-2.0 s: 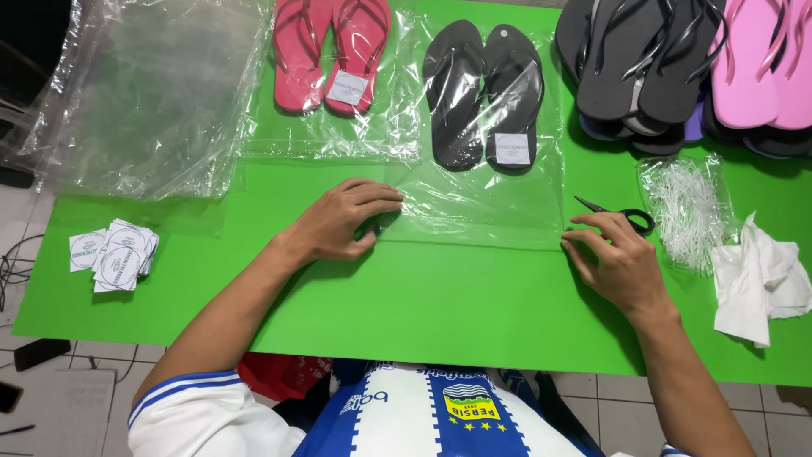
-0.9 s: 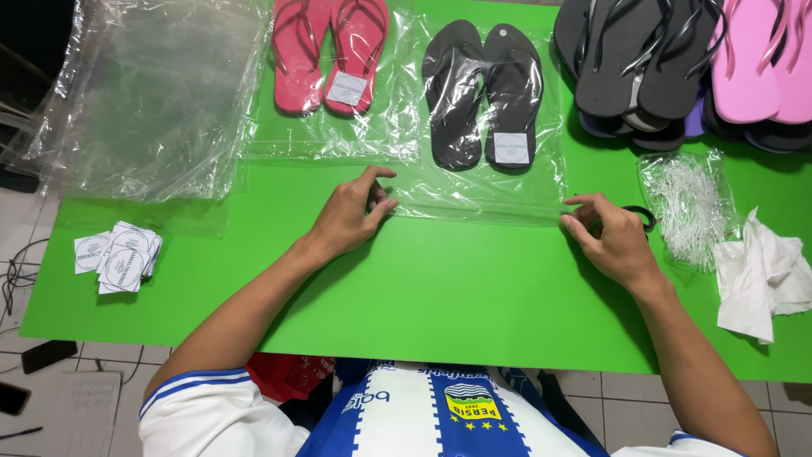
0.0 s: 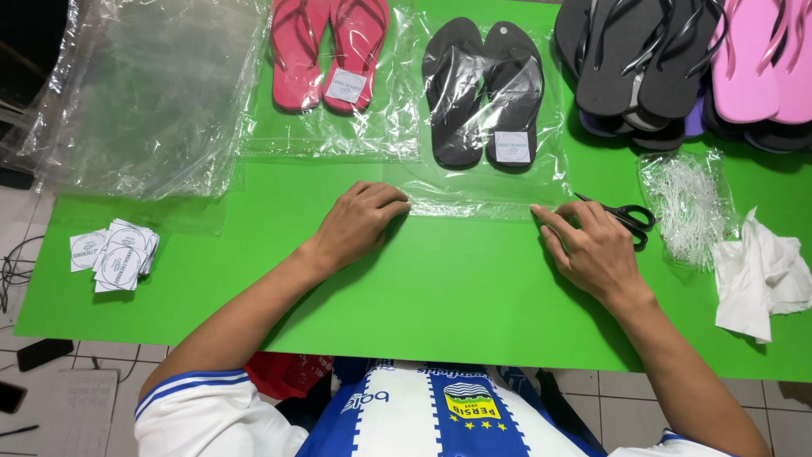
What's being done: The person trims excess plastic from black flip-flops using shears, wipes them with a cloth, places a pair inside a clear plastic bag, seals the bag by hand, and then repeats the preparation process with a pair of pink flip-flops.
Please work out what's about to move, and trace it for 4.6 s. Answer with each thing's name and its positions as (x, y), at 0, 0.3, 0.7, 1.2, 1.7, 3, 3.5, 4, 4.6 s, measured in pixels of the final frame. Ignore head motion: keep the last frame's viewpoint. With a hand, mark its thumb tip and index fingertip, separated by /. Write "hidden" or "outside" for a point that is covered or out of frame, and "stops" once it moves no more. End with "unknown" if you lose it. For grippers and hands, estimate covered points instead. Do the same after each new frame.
black flip-flops in clear plastic bag: (482, 118) (484, 118) (483, 115) (484, 120) (488, 117) (486, 66) stops
pink flip-flop: (746, 57) (746, 57) (746, 57) (746, 57) (746, 57) (746, 57) (746, 57) (751, 29) (795, 14)
pink flip-flop with round sticker: (794, 58) (794, 58) (794, 58) (794, 58) (794, 58) (794, 58) (794, 58) outside outside
left hand: (389, 209)/(404, 209) (398, 226)/(417, 210) (392, 227)/(413, 208) (405, 231)/(421, 204) (406, 228)/(407, 215) (484, 119)/(478, 96) (481, 165)/(478, 128) (480, 169)/(483, 132) (479, 168)/(478, 138)
right hand: (551, 226)/(543, 214) (522, 222)/(516, 201) (492, 226)/(480, 208) (555, 227)/(553, 204) (502, 238)/(493, 215) (519, 109)/(513, 100) (792, 52)/(804, 28) (770, 23)/(777, 8) outside

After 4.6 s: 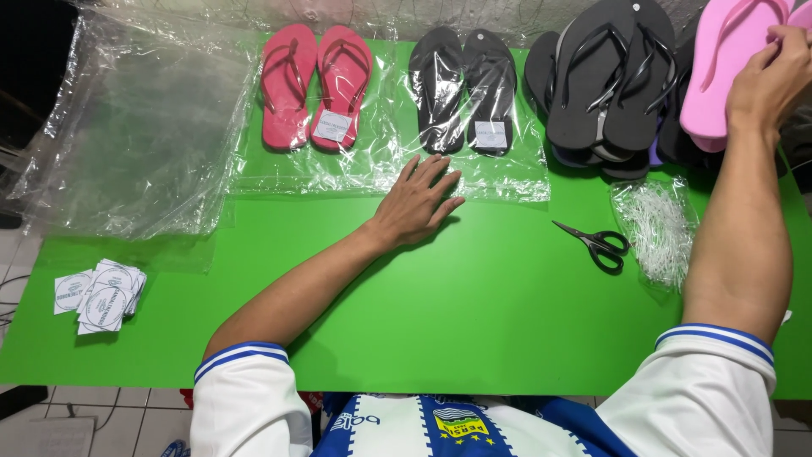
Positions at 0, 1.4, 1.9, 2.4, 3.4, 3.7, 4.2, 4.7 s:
pink flip-flop: (726, 66) (397, 227) (405, 226) (434, 244) (440, 243) (413, 248) (410, 275) (413, 279)
pink flip-flop with round sticker: (794, 57) (480, 271) stops
left hand: (461, 202)/(460, 173) (369, 194)/(381, 205) (364, 198)/(378, 201) (405, 233)/(398, 207) (424, 254)/(396, 185) (410, 240)/(411, 215) (425, 249)/(423, 247) (426, 253)/(421, 246)
right hand: (782, 47)/(772, 30) (444, 301)/(443, 239) (433, 317)/(425, 315) (464, 250)/(475, 213) (461, 252)/(478, 217) (435, 279)/(440, 249) (488, 236)/(480, 189) (487, 267)/(472, 196)

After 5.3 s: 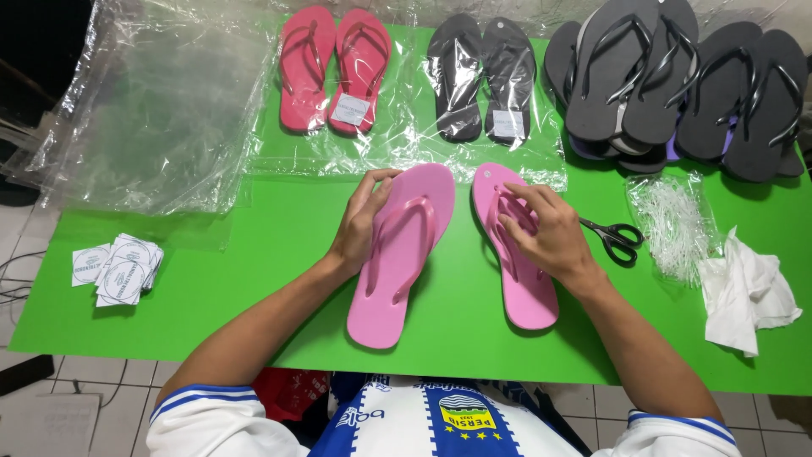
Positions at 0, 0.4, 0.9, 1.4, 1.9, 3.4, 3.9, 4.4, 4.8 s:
pink flip-flop: (400, 254) (383, 258) (363, 271) (376, 256) stops
pink flip-flop with round sticker: (516, 246) (516, 252) (514, 240) (480, 219) (451, 190) (507, 214) (490, 223) (472, 225) (471, 258)
left hand: (397, 188)/(410, 181) (392, 189)/(385, 187) (388, 207)/(380, 187) (460, 207)/(470, 180) (423, 193)/(464, 190) (488, 242)/(478, 184) (474, 226)/(447, 165) (458, 208)/(465, 180) (471, 237)/(481, 215)
right hand: (504, 218)/(508, 185) (501, 214)/(493, 200) (517, 199)/(514, 183) (492, 173)/(496, 144) (429, 291)/(430, 232) (517, 227)/(525, 188) (483, 245)/(498, 201) (478, 277)/(455, 214) (495, 264)/(475, 192)

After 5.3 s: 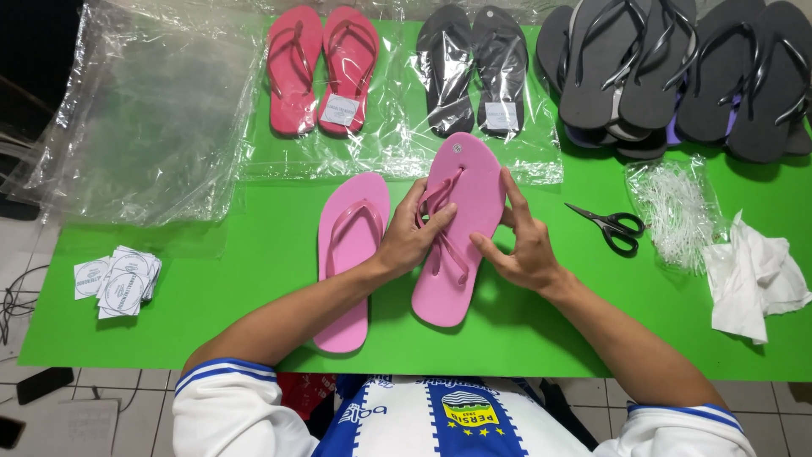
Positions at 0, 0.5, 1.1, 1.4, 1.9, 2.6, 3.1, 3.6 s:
pink flip-flop with round sticker: (457, 228) (473, 234) (478, 232) (482, 214) (482, 221) (499, 212) (503, 205) (479, 163)
left hand: (453, 204)/(454, 178) (453, 208)/(463, 187) (431, 234)/(435, 213) (459, 227)/(471, 213) (458, 233)/(473, 217) (464, 234)/(479, 221) (467, 258)/(476, 228) (453, 212)/(462, 191)
right hand: (478, 238)/(507, 172) (510, 201)/(514, 165) (510, 196)/(513, 163) (522, 193)/(532, 164) (504, 199)/(521, 168) (517, 186)/(538, 164) (526, 181)/(547, 157) (492, 210)/(489, 202)

